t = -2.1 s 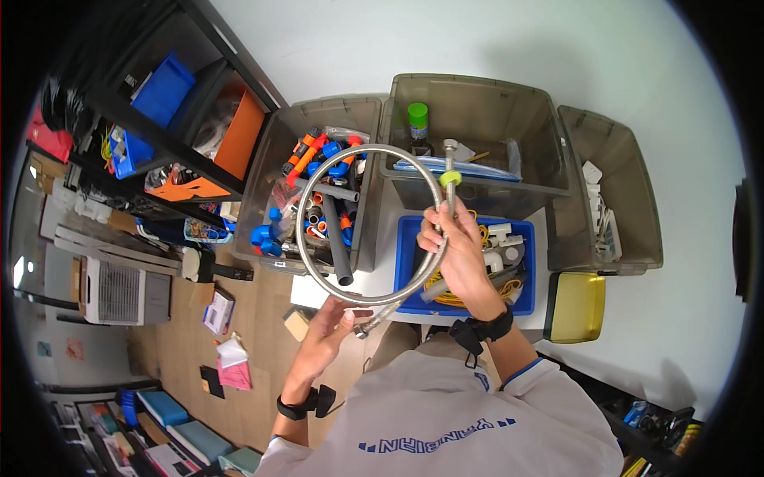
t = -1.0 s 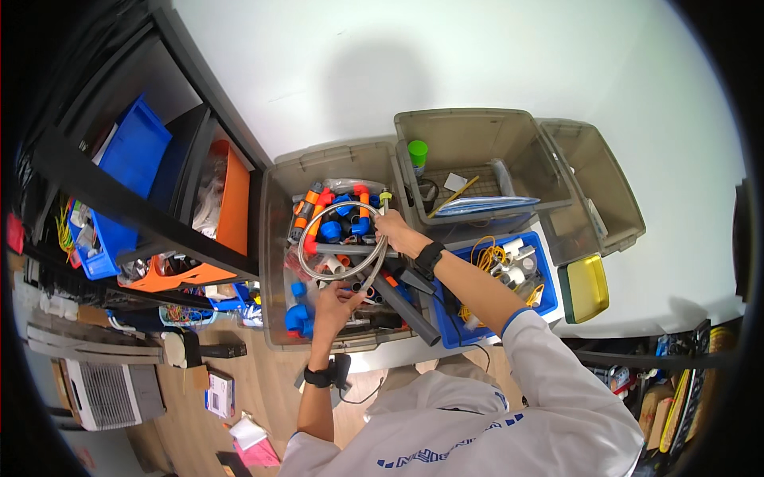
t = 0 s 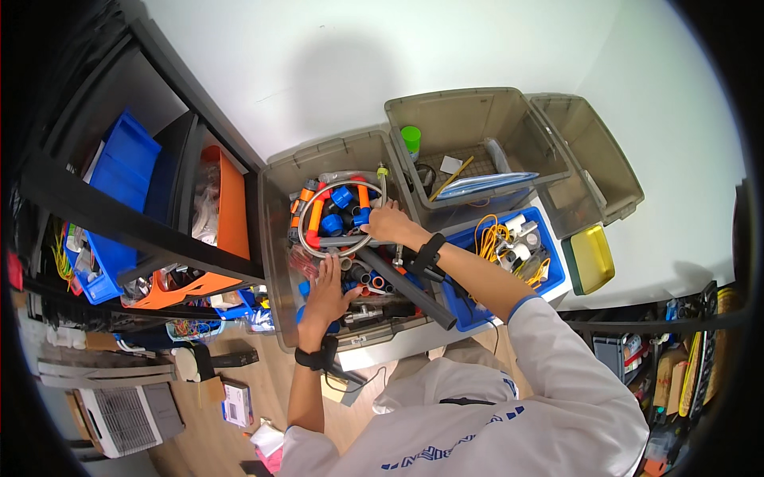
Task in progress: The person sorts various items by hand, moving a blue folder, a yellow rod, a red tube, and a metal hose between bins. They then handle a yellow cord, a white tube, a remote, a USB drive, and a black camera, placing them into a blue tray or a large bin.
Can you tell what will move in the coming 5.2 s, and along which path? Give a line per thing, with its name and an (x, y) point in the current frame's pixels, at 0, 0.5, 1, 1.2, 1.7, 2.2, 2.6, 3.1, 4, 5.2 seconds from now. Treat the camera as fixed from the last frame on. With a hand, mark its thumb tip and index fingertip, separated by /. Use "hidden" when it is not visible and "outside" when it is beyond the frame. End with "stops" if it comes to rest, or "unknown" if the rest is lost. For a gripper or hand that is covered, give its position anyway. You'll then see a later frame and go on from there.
chrome angle valve: hidden hidden hidden hidden (491, 256) (483, 253) (485, 252) (483, 250) (581, 268) (324, 312)
left hand: (360, 287)/(333, 252) (356, 278)/(337, 239) (408, 333)/(412, 300) (499, 369)/(507, 342) (493, 268)/(482, 262) (481, 251)/(472, 250) (483, 252)/(475, 247) (477, 248)/(470, 243) (562, 280)/(573, 267) (319, 339)/(306, 320)
right hand: (361, 224)/(378, 202) (363, 230)/(370, 209) (544, 289)/(544, 271) (551, 306)/(552, 289) (576, 305)/(575, 291) (578, 307)/(577, 296) (578, 305)/(577, 292) (576, 305)/(575, 292) (580, 289)/(578, 268) (473, 332)/(467, 309)

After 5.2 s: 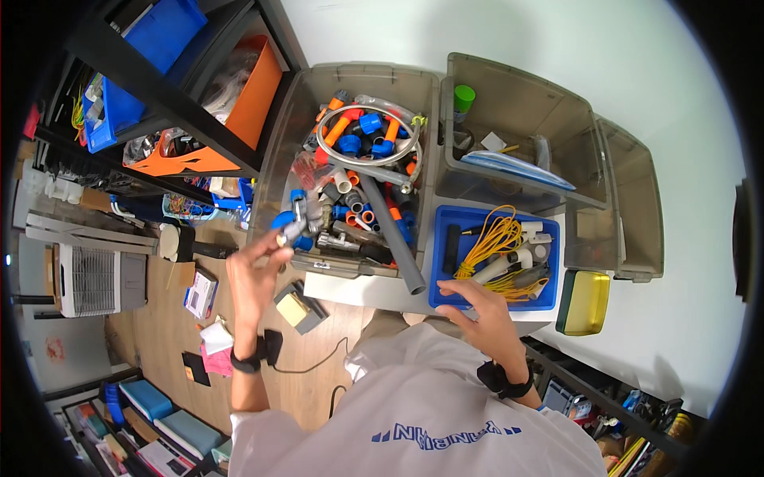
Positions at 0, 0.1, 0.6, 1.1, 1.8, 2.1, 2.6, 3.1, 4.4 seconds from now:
chrome angle valve: (300, 223) (290, 208) (303, 203) (313, 206) stops
white PVC elbow fitting: (522, 256) (522, 256) (522, 256) (522, 256) (522, 256) (522, 256) (522, 256) (517, 255) (544, 338)
left hand: (285, 249)/(280, 224) (281, 227)/(277, 205) (294, 202)/(304, 193) (283, 203)/(293, 200) (413, 340)/(432, 323) (466, 338)/(470, 324) (485, 277)/(484, 261) (497, 258)/(492, 247) (515, 352)/(508, 344)
right hand: (438, 309)/(443, 282) (433, 307)/(438, 281) (430, 307)/(435, 282) (429, 306)/(436, 281) (511, 315)/(524, 298) (535, 313)/(544, 294) (565, 320)/(570, 303) (570, 331)/(575, 319) (533, 353)/(540, 316)

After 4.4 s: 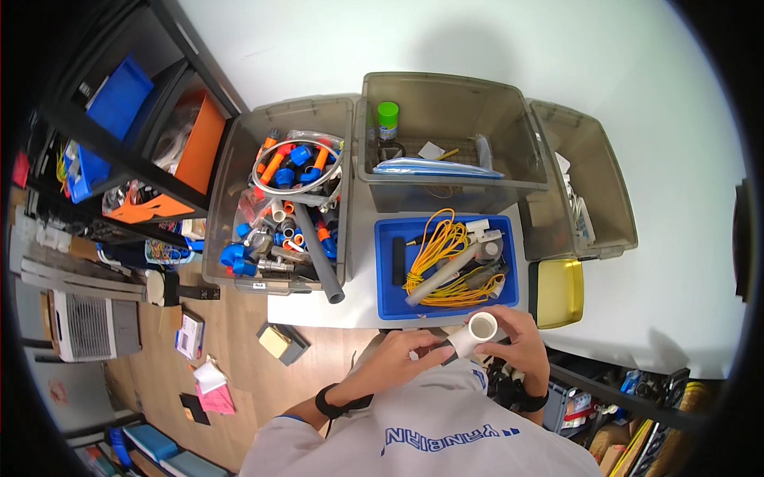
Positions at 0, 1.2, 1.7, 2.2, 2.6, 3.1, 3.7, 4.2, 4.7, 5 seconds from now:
white PVC elbow fitting: (474, 333) (278, 257) (279, 240) (284, 236) stops
short gray pipe coupling: (481, 275) (481, 275) (481, 275) (481, 275) (481, 275) (481, 275) (472, 278) (492, 274) (521, 300) (510, 305)
left hand: (448, 351)/(444, 344) (268, 240)/(262, 236) (274, 239)/(265, 226) (288, 256)/(278, 231) (376, 325)/(377, 287) (431, 300)/(423, 283) (463, 290)/(457, 270) (477, 289)/(473, 267) (509, 321)/(512, 280) (500, 328)/(502, 280)
right hand: (471, 350)/(474, 311) (432, 319)/(452, 269) (433, 321)/(448, 286) (447, 321)/(457, 292) (508, 314)/(518, 292) (531, 316)/(539, 298) (546, 322)/(551, 306) (547, 317)/(550, 298) (537, 309)/(533, 274) (526, 313)/(517, 275)

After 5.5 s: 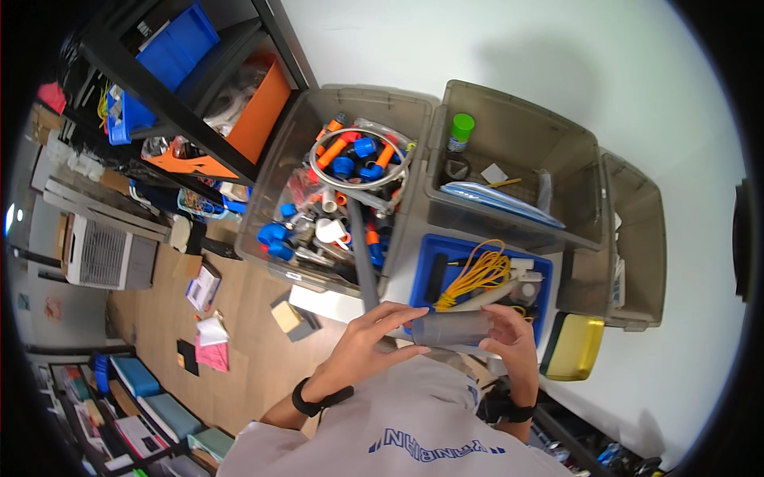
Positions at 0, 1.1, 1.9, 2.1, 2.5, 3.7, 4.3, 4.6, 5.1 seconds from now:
short gray pipe coupling: (450, 329) (346, 156) (355, 164) stops
long white wrapped tube: (483, 299) (483, 299) (483, 299) (483, 299) (483, 299) (488, 299) (504, 313) (513, 324) (518, 326)
left hand: (422, 351)/(427, 309) (343, 158)/(327, 151) (349, 170)/(330, 168) (364, 206)/(353, 197) (455, 355)/(453, 337) (444, 312)/(439, 309) (443, 323)/(444, 317) (400, 333)/(414, 321) (392, 307)/(386, 299)
right hand: (476, 343)/(484, 303) (401, 327)/(426, 290) (444, 347)/(468, 322) (491, 357)/(511, 336) (536, 367)/(550, 346) (546, 368)/(554, 350) (542, 360)/(552, 338) (553, 337)/(569, 304) (560, 336)/(558, 313)

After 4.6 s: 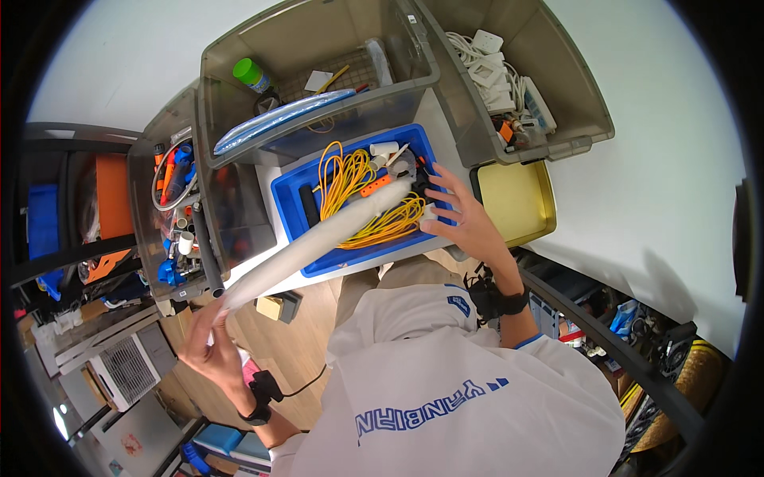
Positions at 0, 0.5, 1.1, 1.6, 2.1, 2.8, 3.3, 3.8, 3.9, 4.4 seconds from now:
long white wrapped tube: (318, 242) (307, 247) (292, 245) (245, 253) (183, 257) (158, 218) (159, 202) (163, 199) (162, 201) (155, 222)
left hand: (218, 307)/(216, 294) (190, 294)/(197, 287) (191, 266)/(194, 251) (180, 273)/(166, 251) (222, 301)/(229, 278) (169, 247)/(164, 247) (164, 231)/(163, 225) (168, 230)/(169, 230) (168, 233)/(165, 228) (191, 312)/(186, 300)
right hand: (423, 219)/(432, 167) (418, 218)/(411, 189) (411, 222)/(397, 201) (347, 250)/(344, 225) (249, 315)/(226, 307) (234, 315)/(215, 284) (235, 291)/(222, 268) (244, 284)/(242, 264) (260, 274)/(258, 252) (387, 216)/(391, 193)

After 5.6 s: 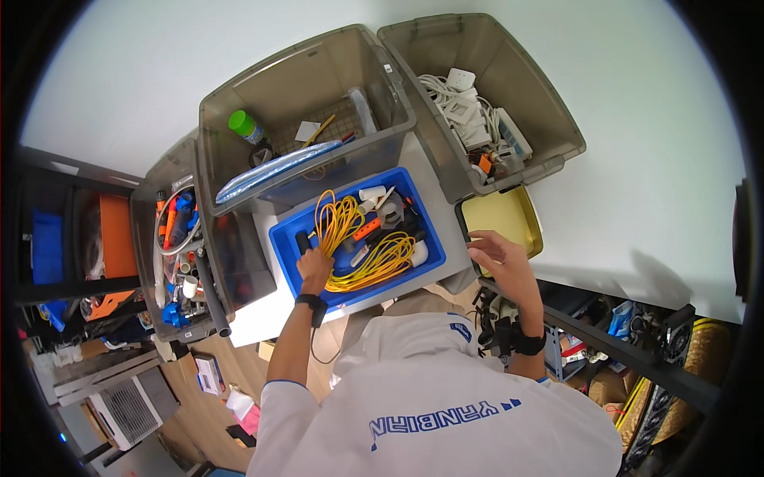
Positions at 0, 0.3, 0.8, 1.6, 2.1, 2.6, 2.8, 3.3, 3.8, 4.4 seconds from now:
bundled yellow cord: (352, 252) (351, 261) (345, 267) (348, 287) (328, 298) (221, 332) (190, 329) (180, 289) (175, 280) (185, 272)
left hand: (333, 258)/(318, 254) (328, 265)/(314, 263) (324, 271)/(310, 273) (327, 315)/(316, 320) (305, 327)/(289, 323) (226, 353)/(212, 337) (197, 345)/(194, 336) (176, 295)/(178, 281) (177, 277)/(162, 267) (204, 302)/(188, 277)
right hand: (472, 250)/(471, 233) (448, 257)/(446, 244) (423, 276)/(424, 265) (385, 277)/(370, 281) (354, 315)/(342, 277) (251, 343)/(250, 302) (206, 334)/(207, 295) (190, 308)/(196, 283) (194, 318)/(180, 291) (223, 316)/(211, 287)

